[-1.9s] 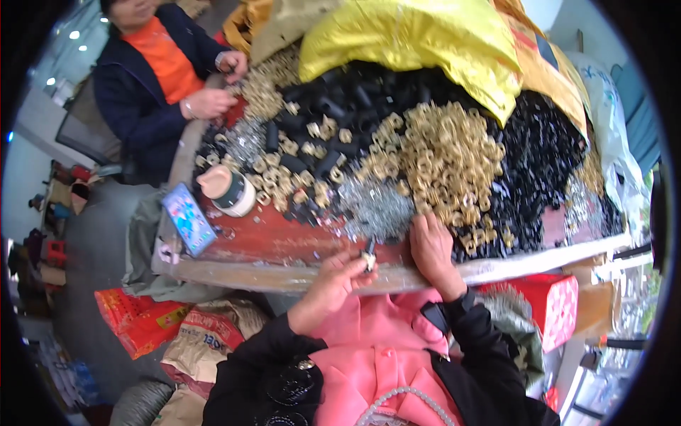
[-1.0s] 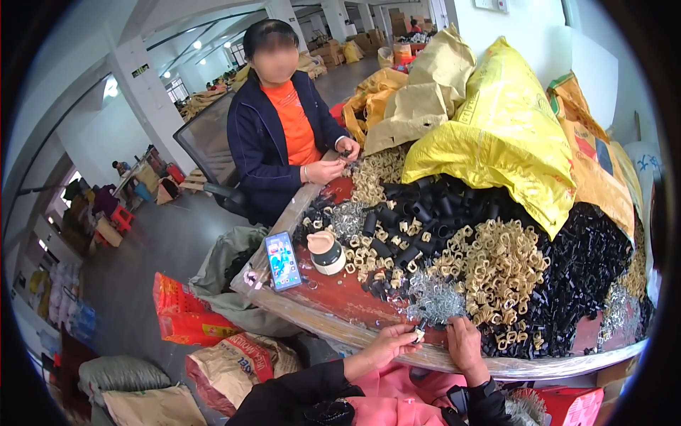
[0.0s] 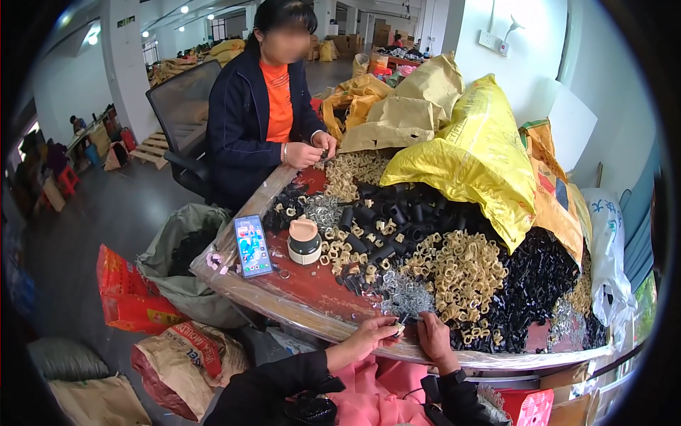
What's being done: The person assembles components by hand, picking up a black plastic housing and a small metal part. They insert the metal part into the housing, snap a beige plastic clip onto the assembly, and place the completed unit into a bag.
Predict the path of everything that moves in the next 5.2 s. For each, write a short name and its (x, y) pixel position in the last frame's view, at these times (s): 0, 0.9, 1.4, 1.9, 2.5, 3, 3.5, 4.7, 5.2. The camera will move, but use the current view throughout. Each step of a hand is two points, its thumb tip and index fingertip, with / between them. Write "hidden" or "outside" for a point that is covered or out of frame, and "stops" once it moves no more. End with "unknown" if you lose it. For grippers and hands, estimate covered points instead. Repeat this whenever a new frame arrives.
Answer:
black plastic housing with beige clip: (399, 327) (382, 325) (396, 329) (393, 327) stops
left hand: (394, 327)/(400, 322) (375, 326)/(378, 314) (391, 331)/(396, 319) (388, 328)/(394, 317) stops
right hand: (421, 323)/(423, 315) (413, 329)/(415, 322) (399, 335)/(400, 327) stops

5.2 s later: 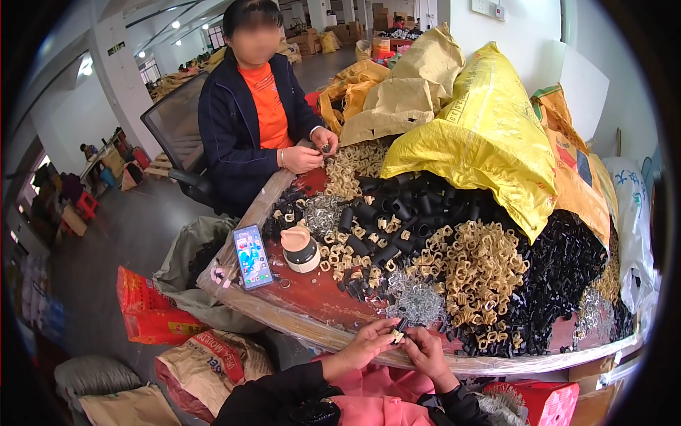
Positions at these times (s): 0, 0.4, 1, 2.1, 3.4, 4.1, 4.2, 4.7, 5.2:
black plastic housing with beige clip: (399, 332) (399, 331) (398, 331) (409, 339) (360, 322) (354, 308) (354, 305) (378, 335) (381, 349)
black plastic tube sleeve: (385, 256) (385, 256) (385, 256) (385, 256) hidden (399, 261) (402, 274) (404, 337) (405, 353)
right hand: (405, 341)/(408, 334) (405, 342)/(409, 335) (406, 343)/(408, 339) (411, 344)/(417, 334) (388, 263)/(381, 252) (395, 268)/(402, 254) (396, 284)/(401, 264) (395, 355)/(397, 326) (401, 368)/(398, 342)

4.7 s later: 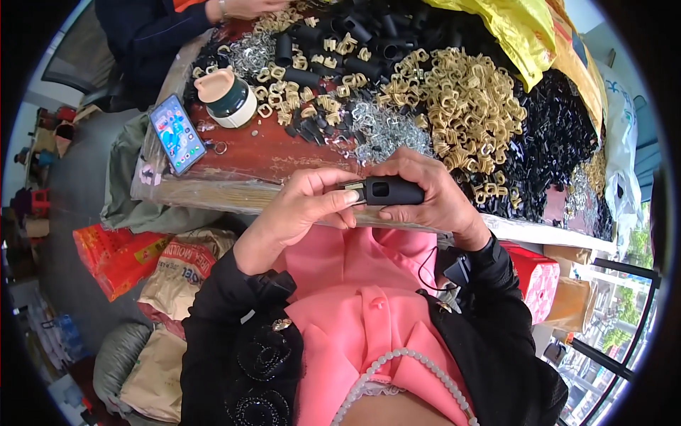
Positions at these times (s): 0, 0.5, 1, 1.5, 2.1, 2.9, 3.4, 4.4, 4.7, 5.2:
black plastic housing with beige clip: (354, 192) (361, 211) (365, 222) (364, 218) hidden hidden hidden hidden hidden hidden
black plastic tube sleeve: (394, 192) (396, 214) (397, 225) (389, 224) (391, 236) hidden hidden hidden hidden hidden
black plastic housing: hidden hidden hidden hidden hidden hidden hidden (350, 204) (322, 193) (295, 186)
left hand: (352, 193)/(362, 180) (359, 211)/(368, 202) (367, 220)/(375, 214) (372, 220)/(377, 214) (369, 225)/(375, 200) (370, 212)/(380, 194) (371, 201)/(381, 188) (351, 207)/(362, 208) (318, 200)/(330, 194) (310, 193)/(311, 185)
right hand: (384, 220)/(379, 176) (392, 235)/(384, 198) (395, 241)/(387, 209) (383, 243)/(377, 208) (390, 273)/(355, 219) (486, 272)/(485, 263) (514, 204)/(518, 189) (363, 226)/(355, 201) (367, 194)/(359, 173) (359, 160)/(361, 157)

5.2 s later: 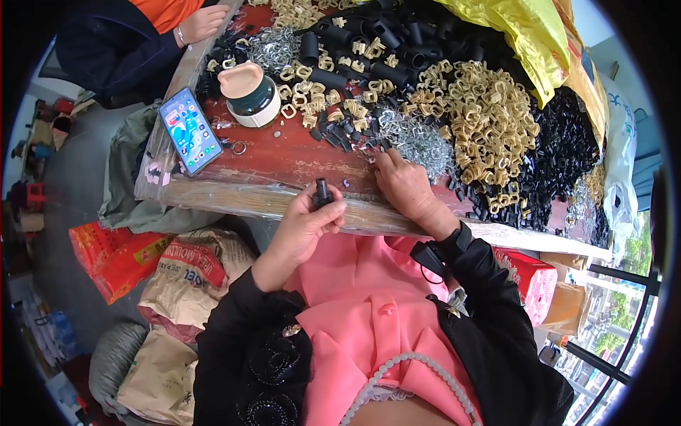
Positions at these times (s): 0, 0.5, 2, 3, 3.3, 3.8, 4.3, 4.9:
black plastic housing: (322, 196) (362, 207) (347, 200) (357, 198) (368, 203) (384, 205) stops
left hand: (338, 203)/(338, 195) (381, 207)/(378, 197) (367, 199)/(365, 201) (374, 200)/(375, 204) (370, 198)/(380, 193) (375, 203)/(387, 200) (382, 213)/(392, 208) (379, 209)/(388, 206)
right hand: (381, 170)/(383, 167) (385, 204)/(379, 204) (378, 220)/(375, 214) (387, 215)/(389, 208) (388, 218)/(393, 211) (385, 225)/(390, 218) stops

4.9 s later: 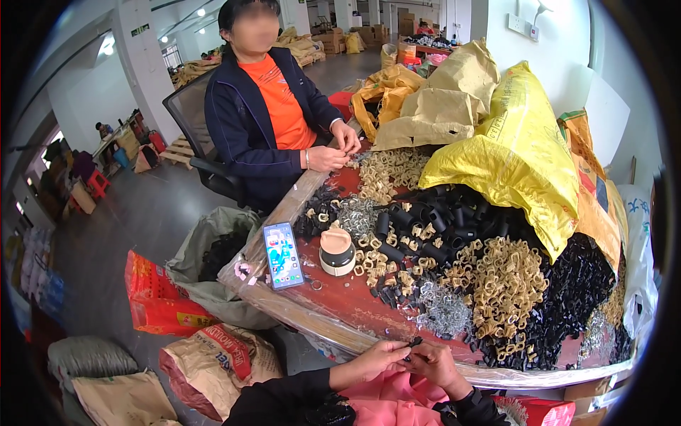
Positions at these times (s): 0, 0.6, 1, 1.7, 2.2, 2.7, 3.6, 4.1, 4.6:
black plastic housing: (414, 344) (415, 345) (414, 342) (405, 332) (404, 338) (397, 328) (385, 320) (382, 322) (374, 319)
left hand: (407, 349)/(415, 349) (408, 350)/(415, 348) (408, 346)/(414, 345) (395, 330)/(406, 331) (392, 335)/(405, 337) (388, 329)/(399, 329) (375, 318)/(386, 321) (372, 324)/(382, 322) (363, 321)/(374, 319)
right hand: (412, 358)/(413, 353) (412, 360)/(415, 355) (411, 356)/(414, 351) (428, 341)/(423, 335) (421, 354)/(419, 347) (417, 353)/(416, 345) (421, 343)/(421, 338) (405, 339)/(405, 333) (397, 334)/(395, 328)

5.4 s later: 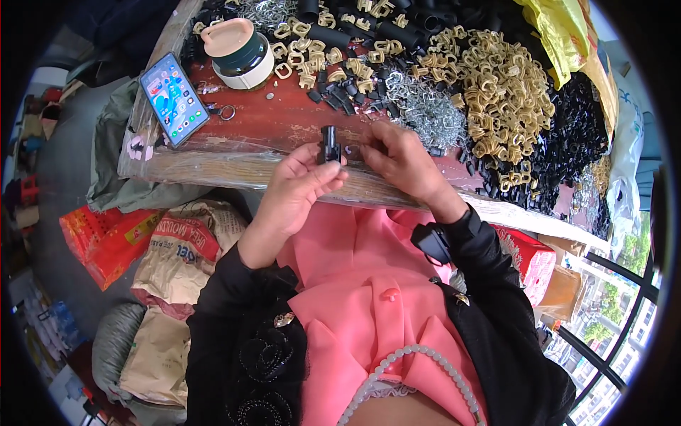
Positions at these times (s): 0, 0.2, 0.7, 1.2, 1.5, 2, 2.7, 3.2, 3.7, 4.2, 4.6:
black plastic housing: (330, 147) (347, 162) (356, 177) (360, 167) (358, 165) (355, 170) (381, 168) (379, 161) (372, 163) (368, 153) (369, 157)
left hand: (329, 161)/(334, 150) (359, 176)/(354, 159) (377, 178)/(372, 175) (384, 172)/(378, 172) (382, 170)/(378, 170) (378, 173)/(374, 171) (367, 163)/(385, 162) (372, 166)/(387, 165) (360, 163)/(376, 161) (356, 154)/(373, 151) (358, 159)/(373, 155)
right hand: (369, 141)/(374, 139) (369, 170)/(366, 171) (389, 174)/(383, 175) (395, 174)/(389, 175) (394, 169)/(388, 172) (392, 171)/(386, 177) (387, 184)/(389, 176) (385, 183)/(389, 175) (398, 105)/(407, 98) (397, 96)/(405, 94) (421, 95)/(425, 96)

